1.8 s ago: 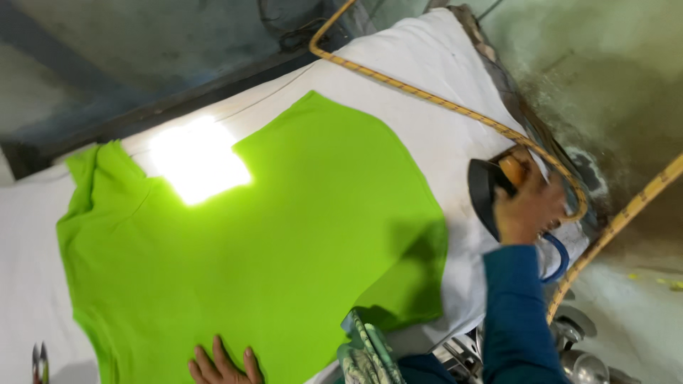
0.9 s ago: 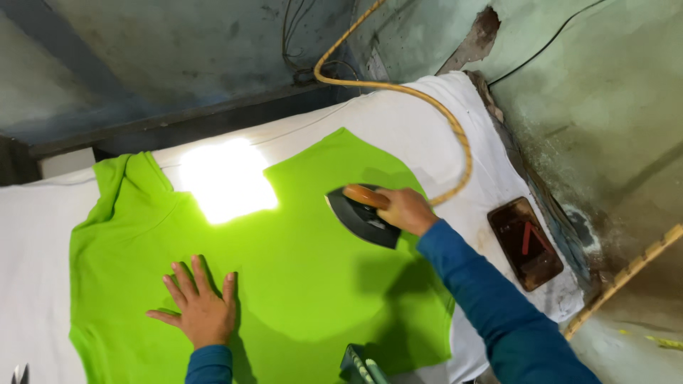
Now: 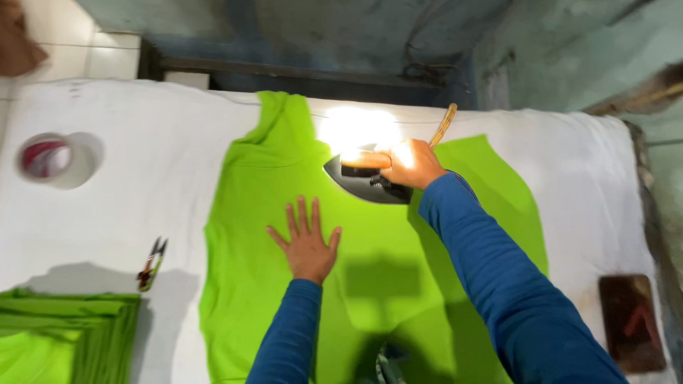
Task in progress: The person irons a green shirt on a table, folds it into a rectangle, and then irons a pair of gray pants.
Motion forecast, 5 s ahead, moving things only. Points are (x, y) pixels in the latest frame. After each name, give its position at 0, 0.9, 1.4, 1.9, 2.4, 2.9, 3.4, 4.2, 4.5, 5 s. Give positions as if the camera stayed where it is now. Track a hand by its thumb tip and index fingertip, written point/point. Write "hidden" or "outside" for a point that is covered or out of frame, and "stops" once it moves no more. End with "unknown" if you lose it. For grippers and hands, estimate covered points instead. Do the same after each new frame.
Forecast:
green long-sleeved shirt: (368, 267) (367, 275) (363, 257) (358, 238) (353, 218) (362, 250) (360, 256) (350, 237) (335, 241) (335, 241)
black iron with wooden handle: (369, 174) (388, 223) (557, 255) (508, 182) (327, 254) (244, 275) (349, 305) (345, 314) (530, 335) (562, 293)
left hand: (340, 235)/(317, 206) (222, 294)/(203, 282) unknown
right hand: (380, 172)/(389, 170) (405, 234)/(405, 221) (576, 266)/(577, 261) (525, 191)/(525, 177) (343, 266)/(337, 250) (252, 283)/(247, 266) (351, 334)/(354, 308) (351, 349)/(357, 332) (542, 352)/(549, 342) (580, 308)/(585, 306)

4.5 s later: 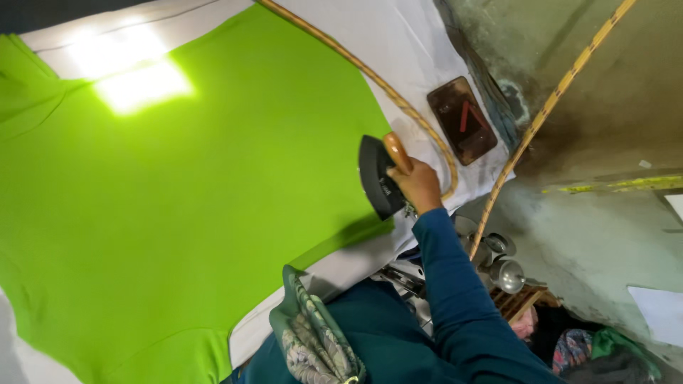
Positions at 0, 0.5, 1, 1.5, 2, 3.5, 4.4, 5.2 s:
green long-sleeved shirt: (181, 192) (181, 192) (181, 192) (181, 192) (245, 172) (198, 205) (198, 205) (202, 197)
black iron with wooden handle: (386, 174) (392, 128) (360, 201) (339, 236) (224, 281) (357, 176) (460, 123) (466, 126)
left hand: (182, 351)/(176, 346) (310, 268)/(312, 249) (333, 280)/(336, 257) (252, 330)/(230, 318) outside outside/(400, 284) outside outside
right hand: (388, 179)/(395, 169) (406, 128)/(413, 125) (385, 210)/(378, 197) (355, 259)/(346, 249) (211, 323)/(212, 314) (367, 188)/(369, 171) (466, 120)/(497, 90) (403, 205)/(410, 184)

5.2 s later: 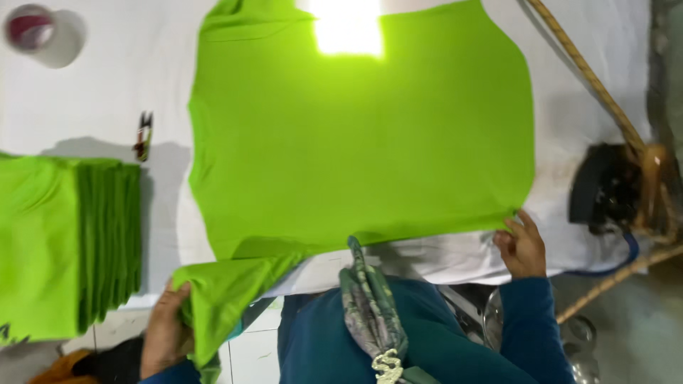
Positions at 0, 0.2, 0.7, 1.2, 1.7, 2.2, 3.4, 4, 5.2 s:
green long-sleeved shirt: (357, 139) (349, 115) (334, 102) (310, 126) (298, 124) (314, 103) (337, 100) (335, 105) (341, 103)
left hand: (192, 292)/(198, 278) (158, 194)/(172, 191) (221, 169)/(220, 160) (211, 232)/(196, 210) (201, 204)/(199, 207) (199, 209)/(179, 202) (230, 187)/(213, 166) (316, 147)/(316, 134) (234, 180)/(207, 162)
right hand: (503, 231)/(518, 214) (510, 167)/(512, 162) (419, 148)/(432, 131) (294, 119)/(291, 109) (281, 61)/(283, 54) (326, 102)/(319, 90) (454, 134)/(450, 127) (477, 134)/(477, 125) (370, 167)/(367, 164)

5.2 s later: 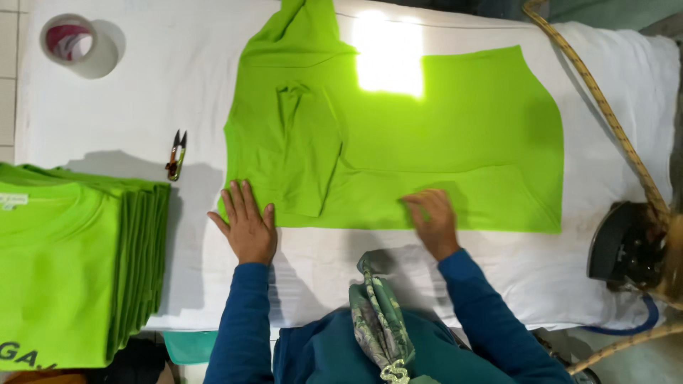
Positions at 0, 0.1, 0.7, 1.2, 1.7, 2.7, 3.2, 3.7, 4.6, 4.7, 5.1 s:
green long-sleeved shirt: (390, 144) (390, 144) (377, 138) (382, 134) (387, 131) (375, 144) (384, 144) (386, 149) (382, 134) stops
left hand: (271, 209)/(247, 188) (270, 208)/(244, 187) (297, 186)/(297, 175) (259, 166)/(263, 149) (282, 221)/(285, 181) (251, 200)/(239, 181) (252, 204)/(253, 194) (254, 211)/(250, 212) (374, 211)/(349, 176) stops
right hand: (408, 212)/(405, 209) (339, 218)/(336, 211) (320, 178)/(312, 165) (343, 195)/(328, 188) (342, 195)/(332, 163) outside (549, 120)/(550, 100) (512, 218)/(505, 207) (354, 161)/(358, 164) (358, 171)/(357, 170) (354, 177)/(358, 177)

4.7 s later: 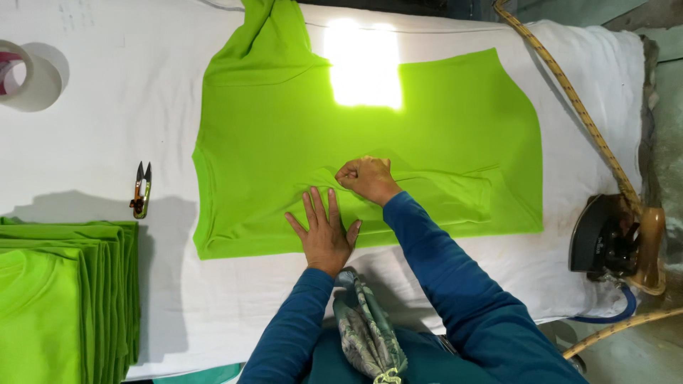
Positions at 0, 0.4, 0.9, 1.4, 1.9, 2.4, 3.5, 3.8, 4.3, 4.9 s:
green long-sleeved shirt: (363, 149) (364, 150) (361, 166) (372, 150) (349, 158) (351, 159) (379, 161) (372, 157) (373, 165) (373, 193)
left hand: (360, 228)/(332, 196) (360, 229)/(331, 199) (360, 229)/(333, 197) (366, 201)/(352, 171) (372, 201)/(358, 164) (372, 202)/(358, 165) (217, 203)/(198, 178) (205, 130)/(207, 136) (204, 143)/(207, 119) (203, 144)/(206, 140)
right hand: (341, 187)/(340, 185) (337, 194)/(342, 194) (346, 157)/(346, 151) (402, 197)/(397, 191) (486, 194)/(488, 198) (487, 196)/(489, 189) (475, 178)/(499, 162) (467, 116)/(471, 104) (458, 85)/(447, 69) (489, 191)/(469, 172)

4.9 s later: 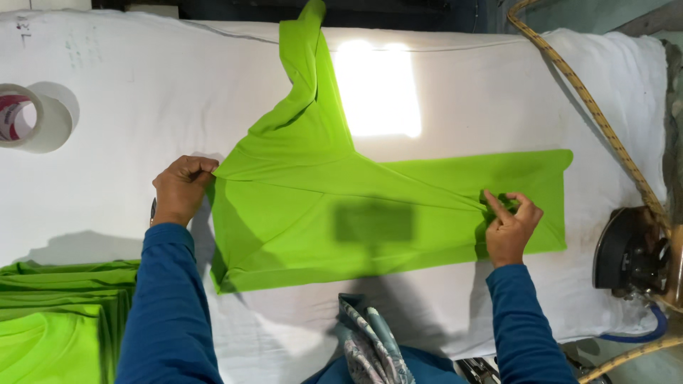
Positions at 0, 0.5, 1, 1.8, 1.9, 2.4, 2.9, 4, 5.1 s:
green long-sleeved shirt: (384, 213) (365, 216) (383, 218) (360, 213) (361, 212) (351, 203) (344, 213) (395, 200) (390, 202)
left hand: (212, 177)/(215, 174) (211, 181)/(218, 178) (207, 182)/(220, 173) (325, 259)/(338, 216) (313, 262)/(334, 219) (305, 222)/(285, 191) (282, 203)/(230, 173) (301, 381)/(288, 380) (227, 204)/(245, 192)
right hand: (507, 215)/(487, 197) (322, 111)/(323, 93) (327, 320)/(302, 311) (516, 235)/(514, 223) (523, 240)/(520, 227) (561, 213)/(565, 200) (577, 165)/(576, 162) (329, 368)/(339, 345) (440, 297)/(438, 281)

